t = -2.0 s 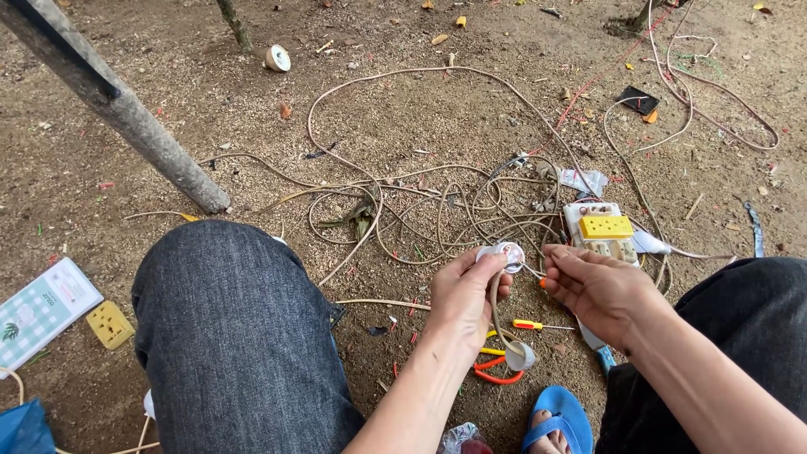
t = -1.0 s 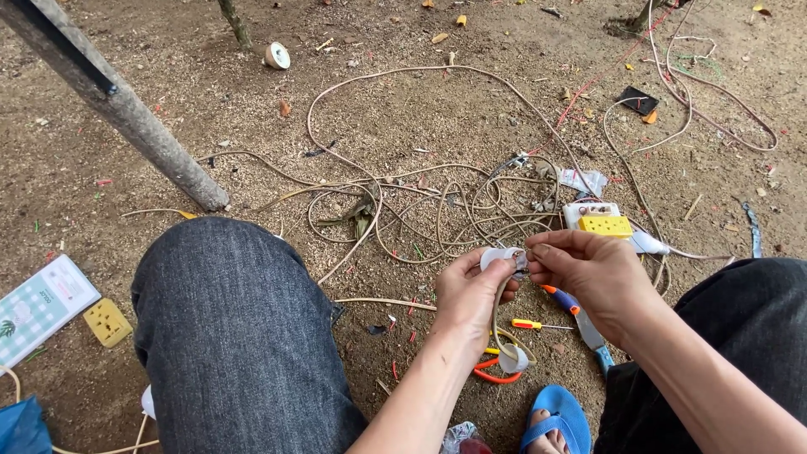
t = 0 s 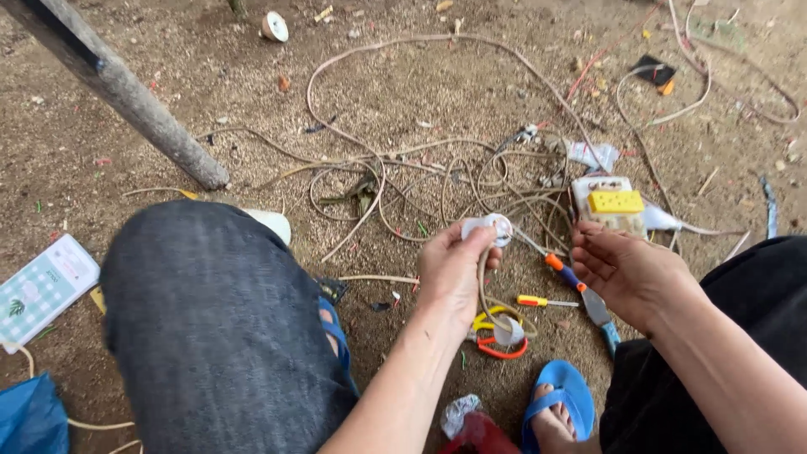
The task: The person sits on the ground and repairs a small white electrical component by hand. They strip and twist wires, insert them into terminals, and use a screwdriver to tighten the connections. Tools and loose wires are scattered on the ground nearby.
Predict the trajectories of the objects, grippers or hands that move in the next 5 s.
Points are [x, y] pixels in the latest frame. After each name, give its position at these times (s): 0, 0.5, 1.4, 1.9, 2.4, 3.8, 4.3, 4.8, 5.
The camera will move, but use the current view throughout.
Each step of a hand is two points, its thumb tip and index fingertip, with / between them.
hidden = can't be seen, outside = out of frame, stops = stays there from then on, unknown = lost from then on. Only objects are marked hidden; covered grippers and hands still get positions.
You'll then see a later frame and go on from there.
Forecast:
white lamp socket: [489, 230] [453, 257] [414, 278] [472, 304] [472, 297] [467, 292] [457, 303] [480, 295] [491, 295]
white socket cap: [508, 330] [493, 350] [450, 388] [473, 376] [470, 359] [463, 389] [468, 411] [484, 414] [488, 414]
beige socket cord: [482, 284] [447, 307] [404, 335] [486, 344] [444, 270] [481, 347] [438, 369] [458, 358] [466, 356]
left hand: [494, 234]/[492, 222] [456, 259]/[455, 249] [415, 280]/[402, 273] [482, 304]/[481, 302] [481, 297]/[475, 293] [479, 289]/[473, 288] [463, 300]/[460, 302] [482, 293]/[478, 290] [495, 293]/[486, 289]
right hand: [586, 231]/[578, 225] [614, 307]/[605, 287] [493, 339]/[488, 331] [503, 297]/[504, 299] [489, 298]/[499, 302] [521, 301]/[519, 299] [527, 321]/[519, 324] [534, 282]/[524, 273] [529, 278]/[521, 273]

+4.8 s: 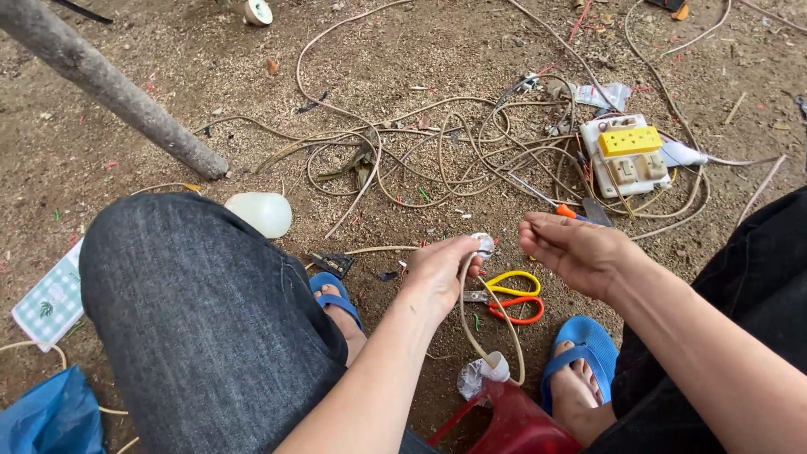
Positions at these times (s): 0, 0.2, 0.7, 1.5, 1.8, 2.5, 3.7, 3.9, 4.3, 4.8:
white lamp socket: [480, 245] [492, 242] [486, 231] [481, 235] [481, 237] [488, 235] [495, 235] stops
beige socket cord: [463, 313] [470, 309] [467, 301] [463, 303] [462, 304] [468, 303] [477, 301] stops
tiny metal screw: hidden hidden [526, 227] hidden hidden [543, 218] [524, 229] [522, 231] [518, 228] [516, 227]
left hand: [482, 242]/[478, 241] [495, 239]/[487, 237] [485, 231]/[480, 229] [479, 232]/[475, 230] [476, 236]/[478, 233] [484, 234]/[485, 229] [494, 235]/[495, 231] [494, 235]/[495, 231] [493, 232]/[494, 229] [503, 231]/[495, 229]
right hand: [538, 224]/[527, 217] [531, 219]/[523, 216] [532, 226]/[515, 216] [543, 222]/[522, 218] [619, 168]/[615, 193] [547, 217]/[533, 226] [532, 232]/[515, 226] [531, 233]/[515, 225] [526, 232]/[511, 223] [522, 226]/[518, 223]

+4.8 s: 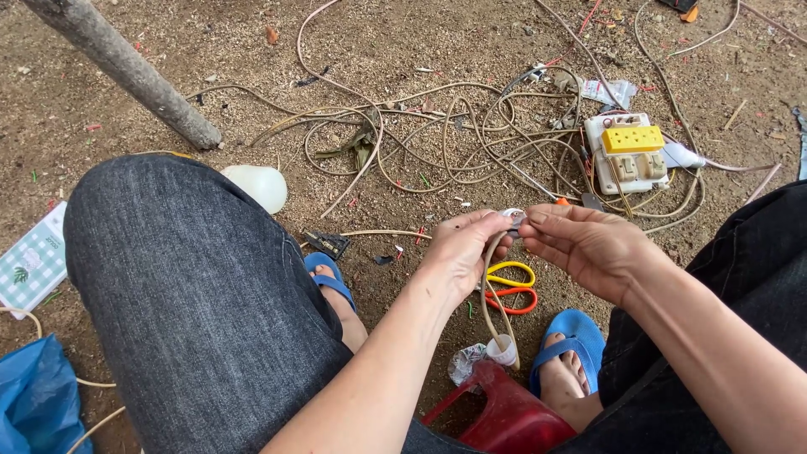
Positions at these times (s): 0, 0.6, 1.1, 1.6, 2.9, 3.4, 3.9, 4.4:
white lamp socket: [511, 221] [510, 218] [509, 214] [512, 213] [509, 209] [507, 208] [508, 207] [487, 207]
left hand: [514, 219]/[504, 217] [519, 216]/[509, 212] [527, 213]/[513, 207] [530, 214]/[514, 206] [524, 209]/[496, 199] [528, 210]/[503, 200] [528, 209]/[503, 199] [499, 209]/[492, 198]
right hand: [535, 215]/[529, 212] [528, 211]/[537, 206] [524, 212]/[534, 210] [531, 207]/[541, 205] [543, 208]/[549, 204] [534, 203]/[536, 200] [540, 206]/[559, 191] [617, 200]/[616, 196]

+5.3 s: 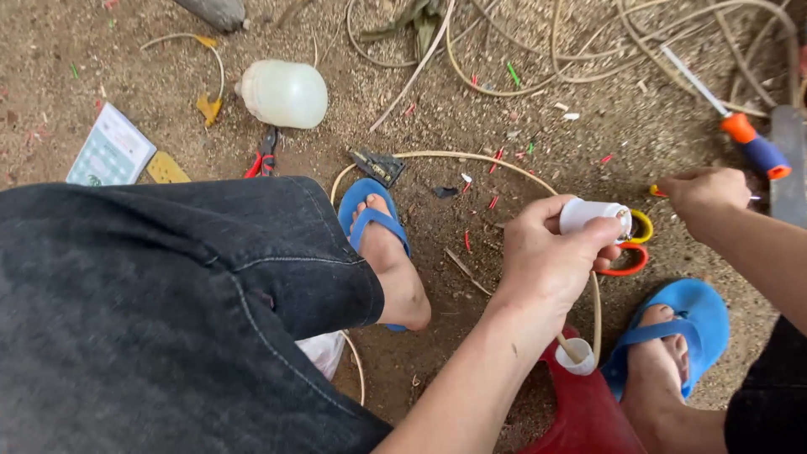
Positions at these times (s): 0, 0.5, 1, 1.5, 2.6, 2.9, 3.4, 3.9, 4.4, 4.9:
white lamp socket: [595, 219] [600, 207] [604, 198] [521, 164] [383, 214] [391, 221] [438, 222] [453, 189] [453, 188] [448, 182]
white socket cap: [575, 356] [573, 335] [571, 340] [558, 345] [467, 351] [471, 361] [483, 351] hidden hidden hidden
beige socket cord: [595, 303] [590, 299] [589, 304] [526, 290] [397, 291] [399, 295] [536, 315] [482, 185] [490, 193] [484, 200]
left hand: [621, 218]/[602, 207] [624, 206]/[587, 189] [629, 196]/[600, 180] [538, 165]/[512, 155] [385, 213]/[382, 208] [395, 223]/[387, 216] [451, 219]/[427, 213] [465, 185]/[452, 175] [465, 189]/[453, 174] [461, 181]/[446, 169]
right hand: [659, 180]/[672, 182] [641, 173]/[675, 188] [643, 175]/[674, 185] [611, 195]/[617, 191] [585, 257]/[595, 250] [497, 318]/[500, 301] [487, 212]/[487, 208] [489, 226]/[492, 228] [521, 250]/[522, 250] [524, 271]/[525, 270]

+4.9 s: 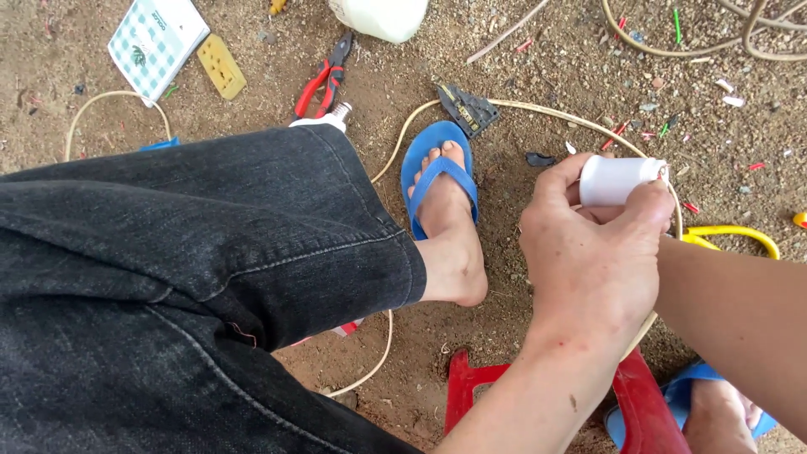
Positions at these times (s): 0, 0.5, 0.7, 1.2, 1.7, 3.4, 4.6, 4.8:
white lamp socket: [623, 180] [665, 157] [696, 167] [720, 214] outside outside outside outside
white socket cap: hidden hidden hidden [643, 416] outside outside outside outside
beige socket cord: [677, 221] [711, 269] [723, 289] [730, 347] [718, 383] [703, 354] [762, 377] [764, 380]
left hand: [661, 189]/[614, 158] [709, 162]/[648, 127] [748, 185]/[682, 139] [768, 223]/[738, 211] outside/[772, 253] outside/[802, 258] outside outside
right hand: [596, 275]/[595, 272] [602, 244]/[603, 241] [636, 241]/[637, 236] outside/[788, 280] outside unknown

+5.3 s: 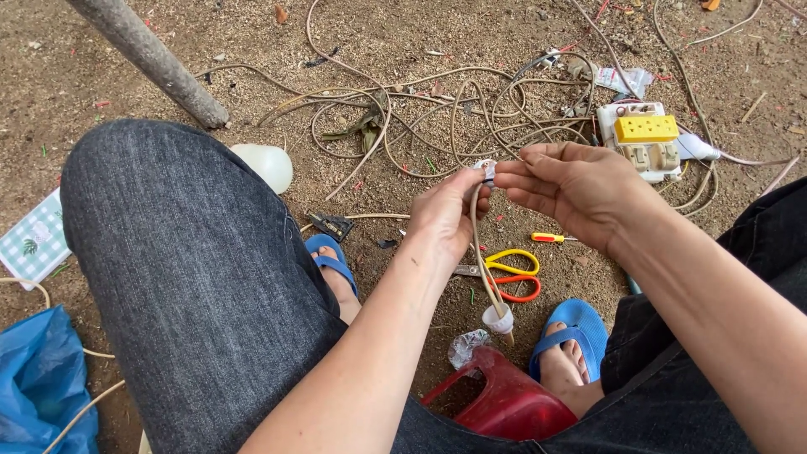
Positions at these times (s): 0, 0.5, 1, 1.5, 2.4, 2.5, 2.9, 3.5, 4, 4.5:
tiny metal screw: [520, 158] [498, 149] hidden hidden [511, 152] [509, 153] [505, 156] hidden hidden hidden
left hand: [484, 173]/[477, 175] [488, 172]/[481, 175] [489, 165]/[481, 170] [492, 167]/[484, 168] [501, 162]/[488, 160] [503, 161]/[489, 159] [508, 161]/[487, 157] [510, 160]/[487, 154] [511, 161]/[489, 155] [509, 166]/[490, 160]
right hand: [528, 155]/[522, 155] [523, 171]/[498, 150] [514, 191]/[495, 162] [522, 170]/[503, 161] [515, 147]/[522, 144] [512, 153]/[521, 148] [510, 155]/[516, 151] [519, 144]/[519, 151] [520, 147]/[520, 153] [517, 158]/[520, 159]

